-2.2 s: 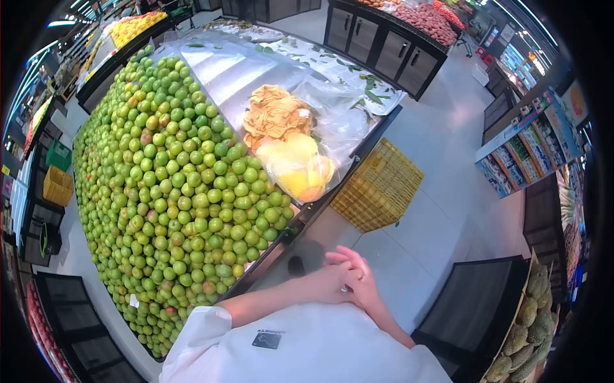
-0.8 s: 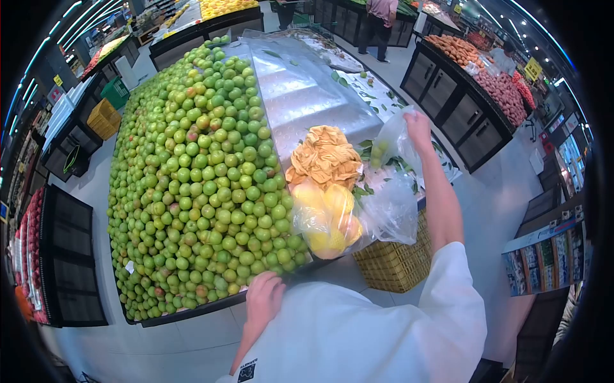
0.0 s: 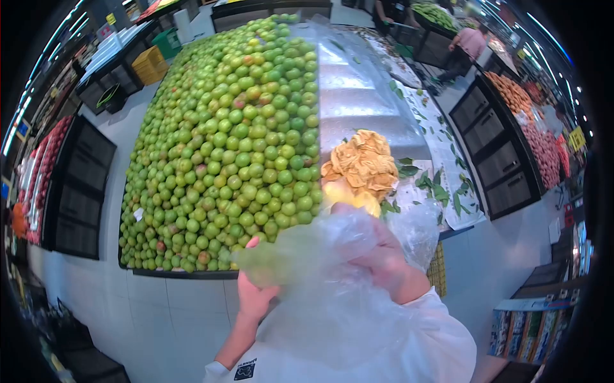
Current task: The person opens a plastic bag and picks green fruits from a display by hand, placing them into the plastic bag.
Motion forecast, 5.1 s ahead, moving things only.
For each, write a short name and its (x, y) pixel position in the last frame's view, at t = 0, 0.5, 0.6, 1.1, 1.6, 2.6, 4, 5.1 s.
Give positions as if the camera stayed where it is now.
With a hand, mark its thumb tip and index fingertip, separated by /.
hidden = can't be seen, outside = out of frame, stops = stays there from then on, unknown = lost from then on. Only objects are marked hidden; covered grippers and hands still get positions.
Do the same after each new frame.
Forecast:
clear plastic bag: (312, 268) (176, 335) (154, 334) (122, 347) (106, 319) (110, 254) (123, 226) (114, 224)
left hand: (278, 283)/(254, 246) (197, 330)/(188, 314) (174, 358)/(170, 335) (113, 341)/(121, 343) (86, 331)/(94, 336) (94, 251)/(101, 264) (126, 256)/(125, 252) (96, 240)/(94, 231)
right hand: (351, 250)/(334, 215) (169, 324)/(163, 314) (148, 321)/(147, 316) (112, 331)/(113, 322) (119, 299)/(119, 285) (118, 271)/(111, 260) (145, 221)/(143, 216) (190, 105)/(187, 92)

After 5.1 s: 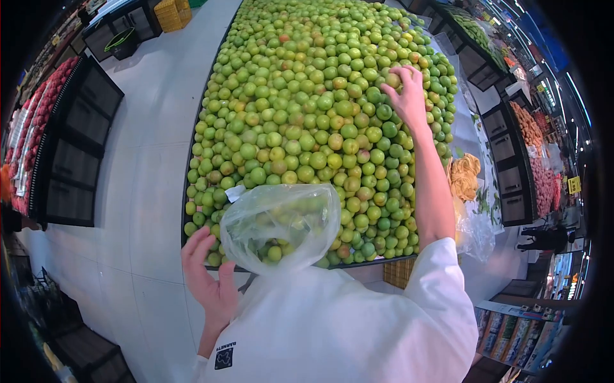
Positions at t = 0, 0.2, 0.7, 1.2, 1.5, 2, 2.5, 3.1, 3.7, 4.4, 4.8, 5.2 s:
clear plastic bag: (280, 228) (280, 228) (279, 232) (291, 247) (290, 245) (290, 247) (292, 247) (289, 245) (290, 242) (281, 237) (275, 237) (285, 243)
brownish green round fruit: (392, 81) (395, 133) (297, 227) hidden hidden hidden hidden hidden hidden hidden hidden hidden
round green fruit: hidden (378, 143) (301, 240) hidden hidden hidden hidden hidden hidden hidden hidden hidden
round green fruit: hidden hidden hidden hidden (374, 158) (363, 151) (361, 185) (350, 261) hidden hidden hidden hidden
round green fruit: hidden hidden hidden hidden hidden hidden (352, 184) (332, 246) hidden hidden hidden hidden
round green fruit: hidden hidden hidden hidden hidden hidden hidden hidden hidden (395, 150) (406, 131) (386, 165)
left hand: (234, 259)/(215, 239) (220, 253)/(209, 224) (239, 247)/(236, 241) (236, 249)/(238, 253) (235, 244)/(239, 247) (235, 253)/(238, 249) (241, 254)/(226, 226) (245, 232)/(247, 230) (221, 230)/(228, 231) (239, 244)/(229, 231) (230, 247)/(228, 245) (234, 242)/(234, 249)
right hand: (386, 84)/(394, 70) (411, 128)/(386, 128) (322, 210)/(294, 220) (274, 249)/(270, 235) (335, 228)/(332, 218) (355, 156)/(365, 142) (350, 194)/(355, 177) (343, 257)/(320, 246) (277, 247)/(270, 234) (394, 159)/(398, 144) (412, 119)/(407, 113) (384, 122)/(386, 103)

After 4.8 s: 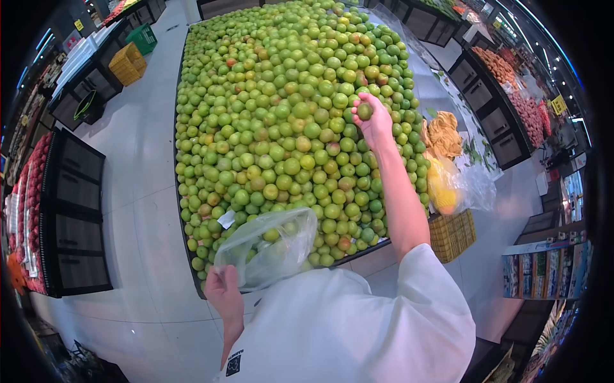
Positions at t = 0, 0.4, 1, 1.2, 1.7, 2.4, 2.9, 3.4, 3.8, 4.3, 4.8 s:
clear plastic bag: (267, 248) (273, 250) (274, 253) (280, 254) (276, 250) (280, 251) (280, 252) (280, 253) (279, 257) (277, 257) (286, 258)
round green fruit: (365, 111) (351, 150) (312, 247) hidden hidden hidden hidden hidden hidden hidden hidden
round green fruit: hidden (338, 101) (293, 251) hidden hidden hidden hidden hidden hidden hidden hidden
round green fruit: hidden hidden hidden hidden hidden (382, 183) (377, 191) (369, 203) hidden hidden hidden
round green fruit: hidden hidden hidden hidden hidden hidden (386, 162) (364, 182) hidden hidden hidden
left hand: (231, 268)/(229, 268) (230, 262)/(232, 269) (230, 261)/(235, 265) (232, 263)/(236, 266) (225, 259)/(231, 263) (224, 256)/(230, 261) (228, 259)/(235, 263) (227, 256)/(234, 260) (232, 258)/(236, 266) (221, 258)/(228, 266) (225, 258)/(233, 266)
right hand: (366, 97)/(360, 94) (343, 110)/(338, 92) (299, 267)/(282, 246) (259, 261)/(255, 253) (303, 257)/(297, 251) (380, 186)/(386, 171) (384, 171)/(389, 158) (380, 175)/(356, 170) (257, 266)/(253, 251) (320, 256)/(320, 251) (388, 199)/(386, 185)

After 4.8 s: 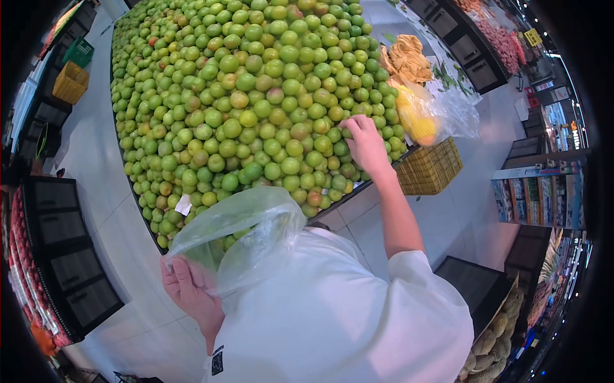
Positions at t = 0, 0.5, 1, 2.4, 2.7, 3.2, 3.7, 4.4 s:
clear plastic bag: (240, 239) (235, 236) (234, 236) (235, 234) (235, 234) (233, 235) (220, 232) (233, 229)
round green fruit: (347, 132) (340, 136) (328, 143) hidden hidden hidden hidden hidden
round green fruit: hidden (357, 111) (322, 116) hidden hidden hidden hidden hidden
round green fruit: hidden hidden hidden hidden hidden (339, 149) (227, 247) hidden
left hand: (175, 259)/(185, 265) (202, 269)/(188, 264) (209, 281)/(194, 269) (174, 263)/(185, 272) (175, 262)/(182, 263) (175, 267)/(181, 271) (186, 266)/(193, 272) (177, 265)/(185, 271)
right hand: (353, 139)/(347, 124) (354, 119)/(358, 100) (345, 105)/(311, 107) (346, 190)/(341, 176) (345, 192)/(336, 178) (337, 157)/(342, 143) (236, 254)/(219, 239) (276, 157)/(269, 149)

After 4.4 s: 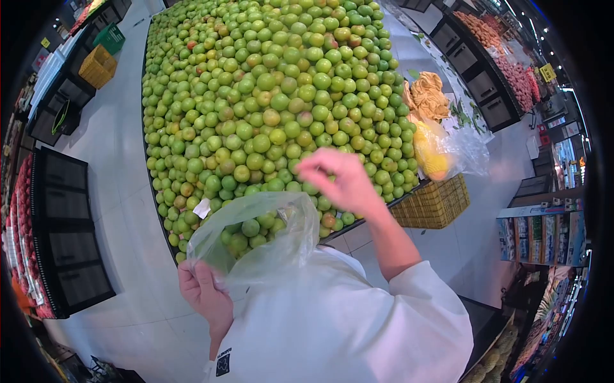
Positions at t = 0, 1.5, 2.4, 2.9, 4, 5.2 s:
clear plastic bag: (255, 237) (257, 242) (256, 242) (249, 242) (249, 250) (255, 230)
round green fruit: hidden (352, 101) (360, 139) (365, 168) hidden hidden
right hand: (307, 175)/(301, 168) (351, 110)/(351, 92) (369, 145)/(366, 126) (385, 143)/(360, 130) (302, 217)/(298, 198) (376, 183)/(387, 169)

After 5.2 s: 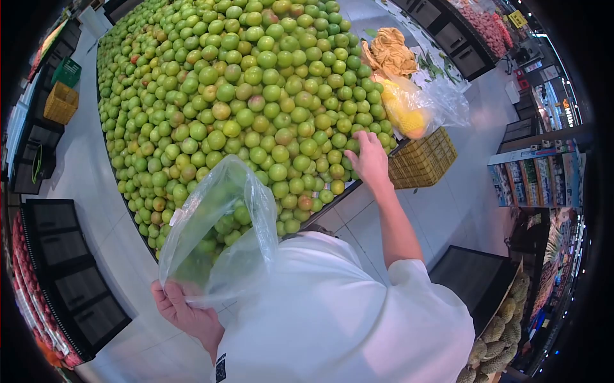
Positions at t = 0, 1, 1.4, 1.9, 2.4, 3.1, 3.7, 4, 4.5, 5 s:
clear plastic bag: (221, 235) (216, 235) (208, 238) (215, 250) (213, 236) (207, 239) (206, 240) (206, 240) (205, 242) (209, 247)
round green fruit: (353, 146) (294, 202) (246, 247) hidden hidden hidden hidden hidden hidden hidden
round green fruit: hidden (323, 117) (223, 256) hidden hidden hidden hidden hidden hidden hidden
round green fruit: hidden hidden hidden hidden hidden hidden hidden (276, 30) (220, 203) (207, 250)
left hand: (163, 285)/(172, 286) (170, 288)/(176, 290) (171, 286)/(178, 288) (161, 290)/(170, 287) (167, 281)/(177, 285) (176, 290)/(181, 288) (175, 289)/(180, 286) (178, 292)/(179, 288) (187, 288)/(186, 290) (181, 292)/(185, 295)
right hand: (348, 153)/(357, 136) (319, 118)/(319, 106) (233, 262)/(211, 248) (220, 256)/(203, 247) (293, 48)/(292, 38) (285, 42)/(283, 19) (280, 36)/(267, 24) (279, 38)/(276, 19) (227, 229)/(202, 195) (222, 247)/(203, 242)

